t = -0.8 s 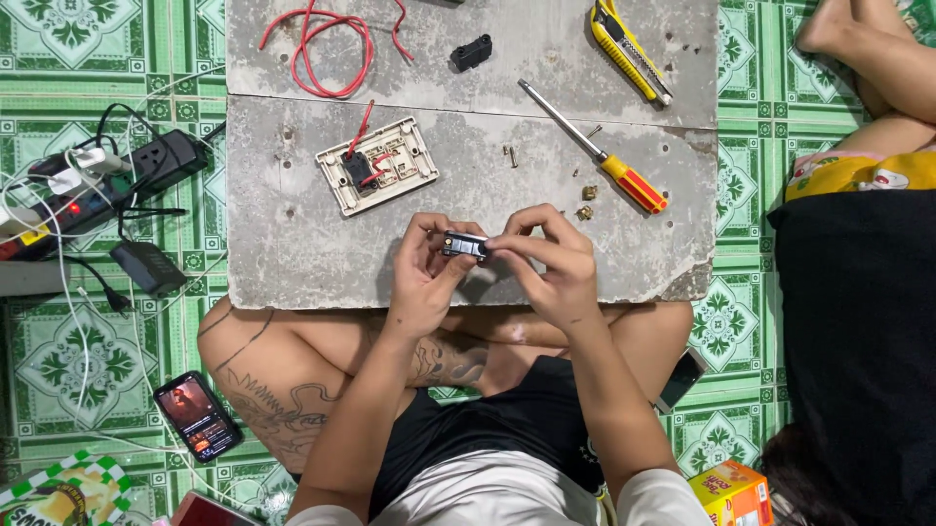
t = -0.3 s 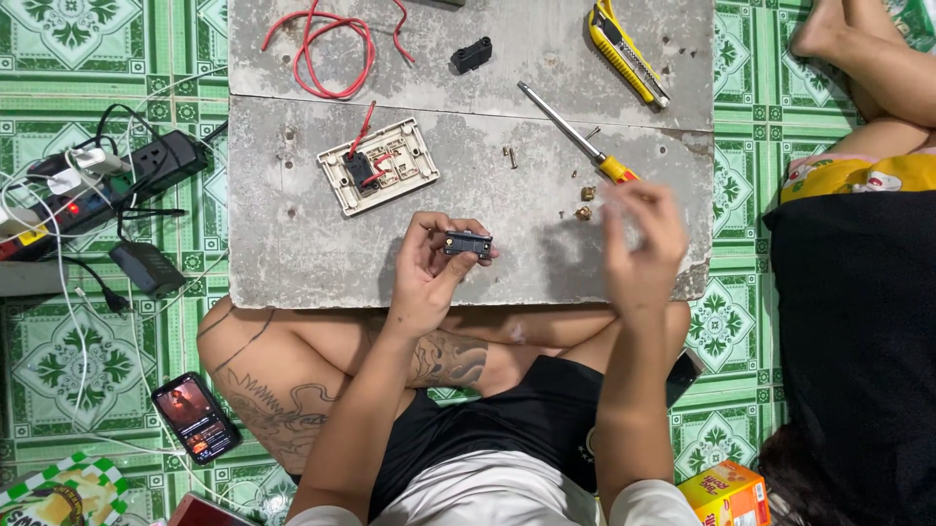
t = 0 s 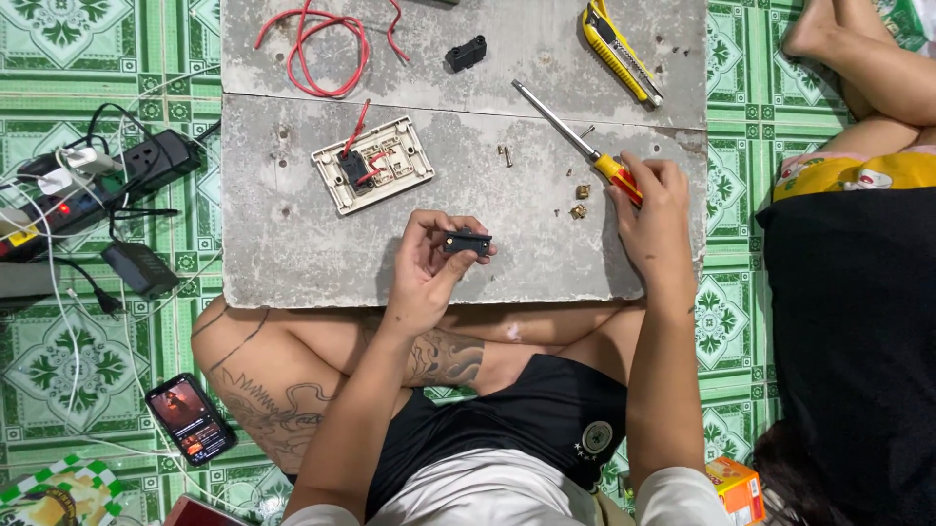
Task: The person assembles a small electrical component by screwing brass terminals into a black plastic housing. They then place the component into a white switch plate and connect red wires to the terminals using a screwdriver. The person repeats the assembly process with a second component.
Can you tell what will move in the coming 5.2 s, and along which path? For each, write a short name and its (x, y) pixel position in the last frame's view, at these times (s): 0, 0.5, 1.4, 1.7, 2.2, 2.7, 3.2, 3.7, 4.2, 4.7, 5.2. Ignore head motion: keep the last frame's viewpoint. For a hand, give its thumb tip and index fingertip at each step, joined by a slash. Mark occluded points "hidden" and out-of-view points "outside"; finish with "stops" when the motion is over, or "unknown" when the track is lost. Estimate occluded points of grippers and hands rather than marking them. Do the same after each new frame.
black plastic housing with brass terminals: (467, 244) (487, 224) (478, 240) (478, 249) (477, 263) (481, 262) (485, 257) (484, 256) (482, 255) (472, 239) (460, 231)
screwdriver with yellow and red handle: (589, 152) (589, 152) (589, 152) (589, 152) (589, 152) (589, 152) (589, 152) (589, 152) (591, 150) (624, 183) (592, 291)
left hand: (469, 250)/(447, 231) (493, 233)/(484, 213) (475, 246)/(467, 219) (475, 253)/(470, 226) (474, 267)/(473, 243) (479, 266)/(479, 244) (484, 263)/(485, 245) (482, 262)/(483, 241) (477, 256)/(478, 234) (472, 244)/(474, 212) (459, 233)/(468, 201)
right hand: (610, 189)/(624, 156) (610, 186)/(616, 153) (529, 252)/(515, 249) (526, 255)/(510, 262) (508, 276)/(503, 281) (500, 285)/(500, 280) (504, 278)/(506, 271) (504, 279)/(509, 269) (612, 167)/(618, 137) (645, 212)/(645, 184) (640, 311)/(610, 282)

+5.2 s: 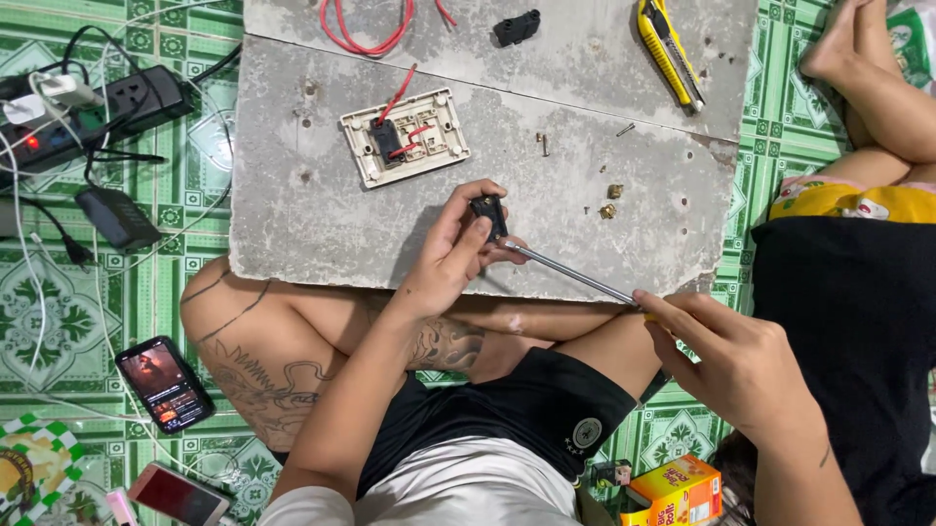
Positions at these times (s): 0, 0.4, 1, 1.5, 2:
black plastic housing with brass terminals: (490, 218) (496, 222) (503, 223) stops
left hand: (490, 221)/(502, 187) (497, 226)/(510, 192) (510, 236)/(519, 203) stops
right hand: (665, 322)/(642, 290) (659, 322)/(638, 291) (667, 329)/(653, 296) (664, 321)/(669, 273) (658, 333)/(696, 305)

